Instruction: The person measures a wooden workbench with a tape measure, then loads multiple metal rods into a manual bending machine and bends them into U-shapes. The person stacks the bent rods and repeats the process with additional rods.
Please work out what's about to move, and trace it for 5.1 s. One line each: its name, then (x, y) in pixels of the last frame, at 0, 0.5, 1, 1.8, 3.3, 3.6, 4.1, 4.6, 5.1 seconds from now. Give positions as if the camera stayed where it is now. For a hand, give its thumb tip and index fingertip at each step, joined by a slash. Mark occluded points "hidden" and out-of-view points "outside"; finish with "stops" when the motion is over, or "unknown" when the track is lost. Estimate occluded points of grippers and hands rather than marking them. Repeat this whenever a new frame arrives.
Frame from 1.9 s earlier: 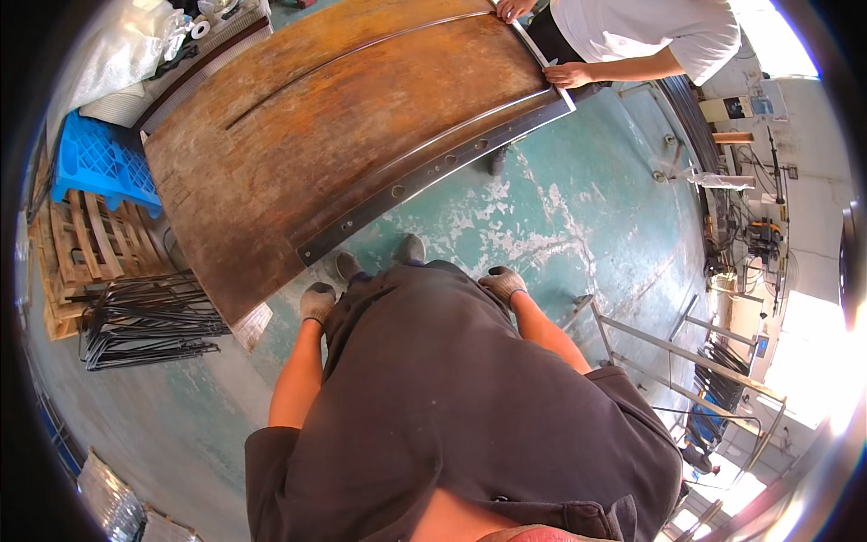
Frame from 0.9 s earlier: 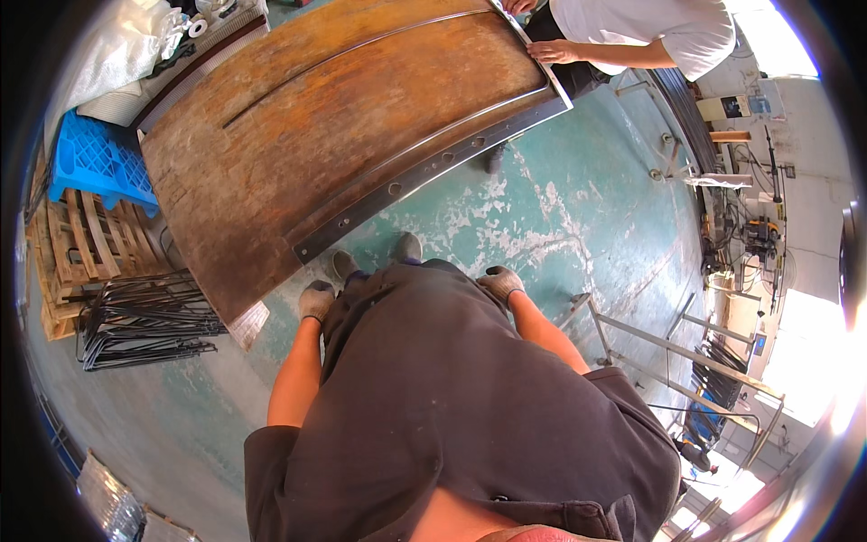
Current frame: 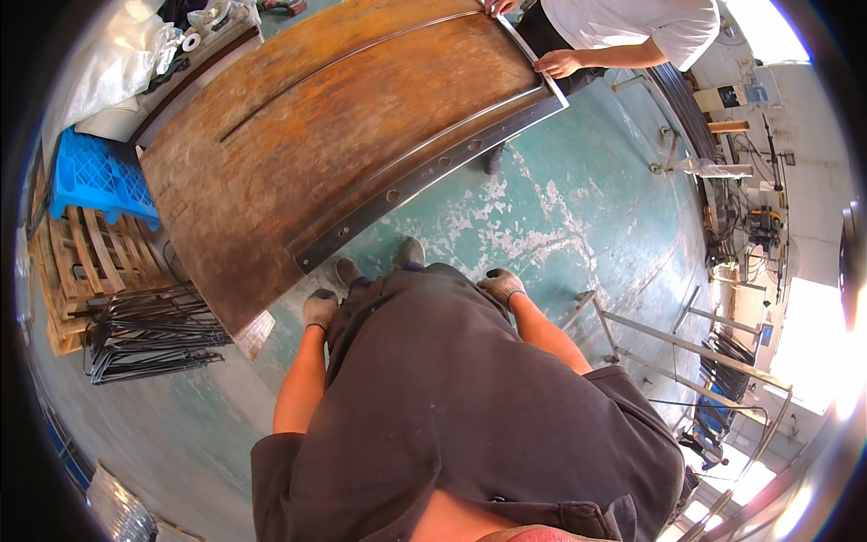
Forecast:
green tape measure: hidden hidden hidden hidden hidden hidden (433, 212) (330, 182) (335, 185)
left hand: (332, 295)/(332, 294) (333, 293)/(332, 291) (333, 293)/(333, 293) (334, 294)/(334, 294) (333, 295)/(331, 295) (333, 293)/(332, 292) (329, 294)/(329, 293) (314, 313)/(316, 311) (311, 320)/(313, 320)
right hand: (480, 289)/(488, 275) (481, 287)/(488, 274) (482, 283)/(491, 270) (482, 287)/(491, 274) (480, 283)/(490, 273) (479, 284)/(486, 271) (428, 227)/(435, 196) (339, 189)/(333, 175) (437, 189)/(441, 168)

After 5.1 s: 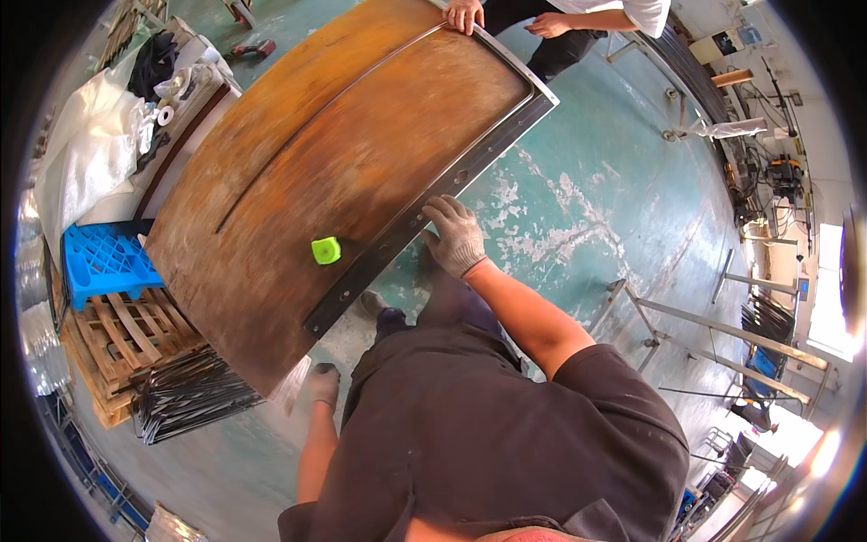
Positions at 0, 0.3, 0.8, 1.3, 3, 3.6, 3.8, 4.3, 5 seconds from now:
left hand: (333, 369)/(336, 368) (353, 344)/(353, 345) (385, 317)/(383, 319) (408, 323)/(402, 323) (443, 329)/(434, 333) (446, 331)/(437, 334) (451, 330)/(441, 333) (457, 327)/(454, 326) (457, 319)/(448, 324)
right hand: (428, 233)/(427, 212) (436, 229)/(427, 210) (448, 228)/(433, 212) (448, 224)/(433, 215) (467, 212)/(452, 206) (468, 211)/(454, 208) (468, 205)/(452, 202) (468, 206)/(459, 202) (469, 207)/(459, 205)

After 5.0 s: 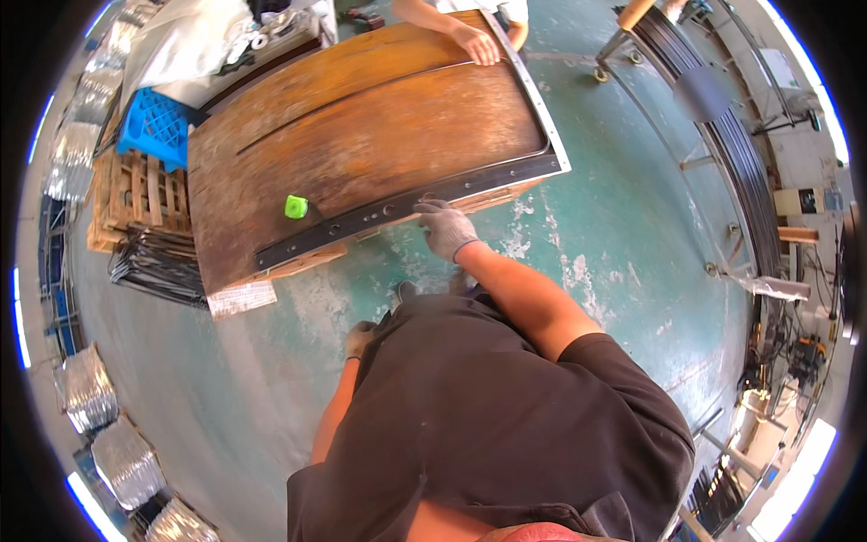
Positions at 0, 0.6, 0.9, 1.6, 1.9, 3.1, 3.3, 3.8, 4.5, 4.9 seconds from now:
green tape measure: (295, 207) (295, 207) (295, 207) (295, 207) (295, 207) (295, 207) (295, 207) (298, 148) (290, 213) (271, 244)
left hand: (382, 325)/(376, 326) (381, 327)/(372, 329) (378, 328)/(372, 327) (322, 263)/(323, 258) (287, 253)/(288, 247) (281, 237)/(283, 232) (284, 234)/(287, 232) (300, 150)/(314, 138) (305, 210)/(311, 211) (288, 243)/(296, 236)
right hand: (431, 230)/(424, 225) (428, 232)/(421, 227) (428, 234)/(423, 227) (429, 245)/(430, 235) (450, 305)/(456, 301) (374, 400)/(378, 400) (369, 402)/(373, 400) (365, 416)/(371, 416) (343, 300)/(355, 292) (293, 231)/(306, 227)

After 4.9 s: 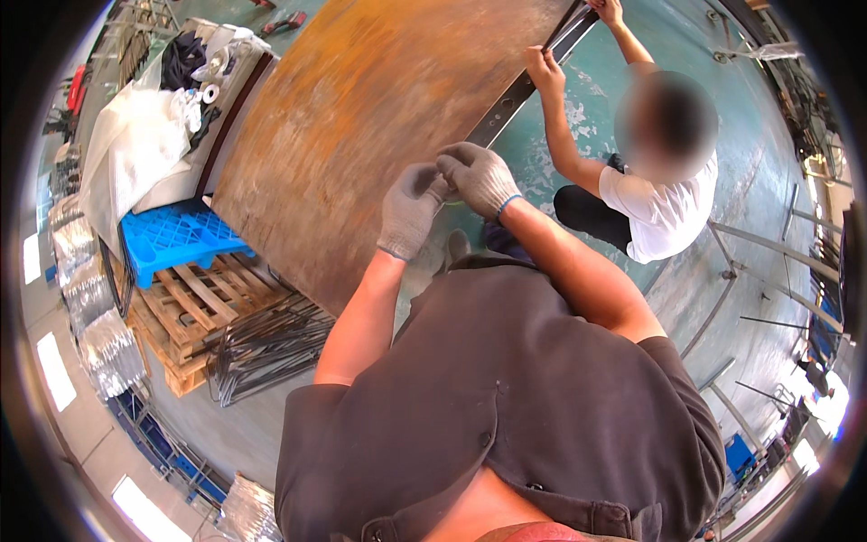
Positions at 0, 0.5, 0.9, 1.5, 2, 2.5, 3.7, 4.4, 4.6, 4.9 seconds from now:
green tape measure: (444, 178) (425, 203) (429, 204) (447, 247) (434, 251) (412, 293) (379, 290) (377, 283) stops
left hand: (445, 180)/(443, 172) (411, 189)/(428, 178) (410, 189)/(432, 178) (439, 216)/(446, 207) (430, 224)/(426, 220) (399, 281)/(398, 281) (379, 281)/(386, 287) (379, 277)/(377, 290) stops
right hand: (443, 163)/(446, 158) (429, 218)/(426, 163) (434, 221)/(437, 194) (442, 215)/(448, 205) (444, 201)/(454, 195) (497, 145)/(499, 148) (456, 230)/(465, 221) (544, 262)/(549, 262) (542, 256)/(549, 257) (540, 252)/(548, 253)

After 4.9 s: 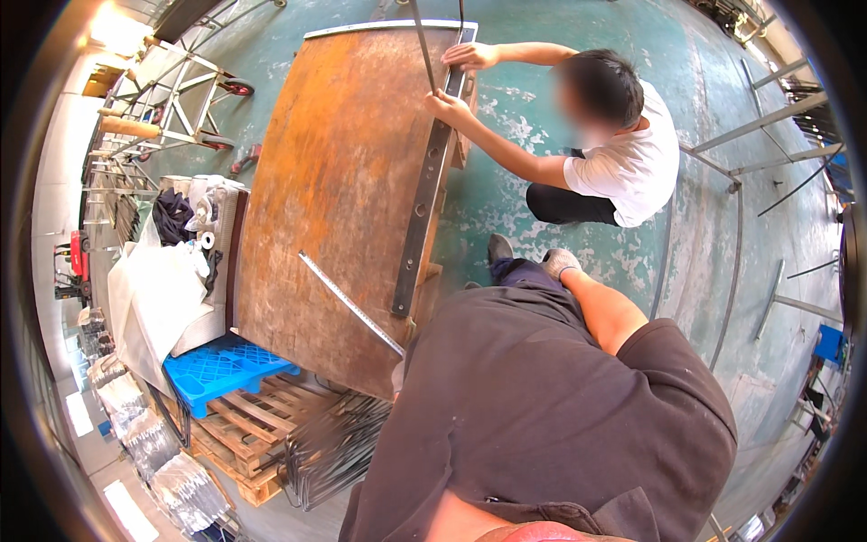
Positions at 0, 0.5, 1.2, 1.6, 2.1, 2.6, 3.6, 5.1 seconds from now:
green tape measure: (405, 355) (403, 355) (405, 349) (405, 351) (405, 350) (406, 351) (423, 360) (450, 331)
left hand: (407, 352)/(412, 366) (407, 353)/(412, 367) (409, 350)/(415, 364) (409, 350)/(415, 364) (409, 349)/(415, 364) (409, 350)/(415, 364) (415, 349)/(423, 355) (426, 325)/(439, 321)
right hand: (537, 265)/(547, 262) (534, 262)/(545, 260) (536, 257)/(545, 255) (536, 258)/(544, 256) (534, 259)/(543, 256) (534, 260)/(543, 256) (509, 251)/(513, 245) (354, 257)/(335, 248)

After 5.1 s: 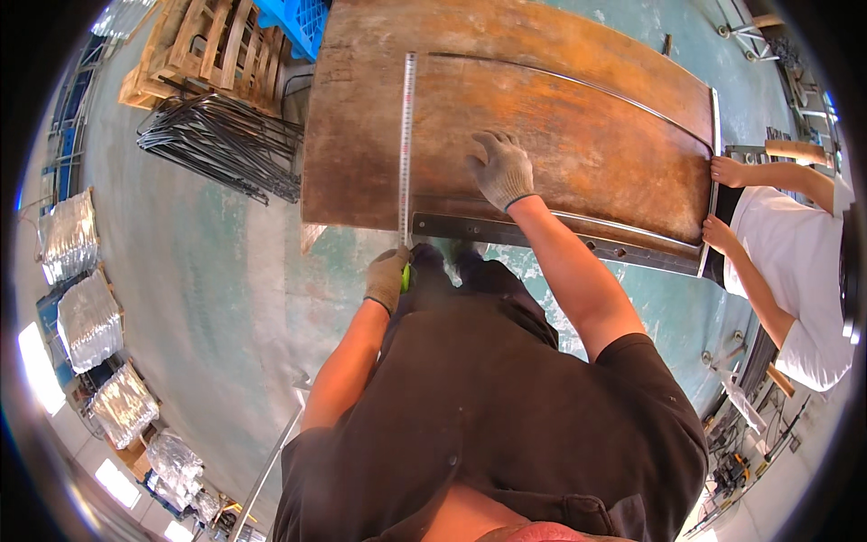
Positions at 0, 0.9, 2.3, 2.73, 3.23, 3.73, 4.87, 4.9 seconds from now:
green tape measure: (404, 274) (414, 251) (404, 254) (404, 258) (372, 236) (366, 189) (541, 151) (541, 151)
U-shaped metal rod: (710, 201) (710, 201) (710, 201) (710, 201) (710, 201) (715, 204) (636, 188) (637, 188)
left hand: (404, 245)/(411, 257) (418, 223)/(421, 236) (407, 243)/(410, 255) (406, 245)/(405, 258) (368, 199)/(375, 219) (375, 158)/(371, 171) (582, 128)/(576, 109) (592, 124)/(586, 103)
right hand: (476, 155)/(485, 128) (510, 89)/(531, 55) unknown

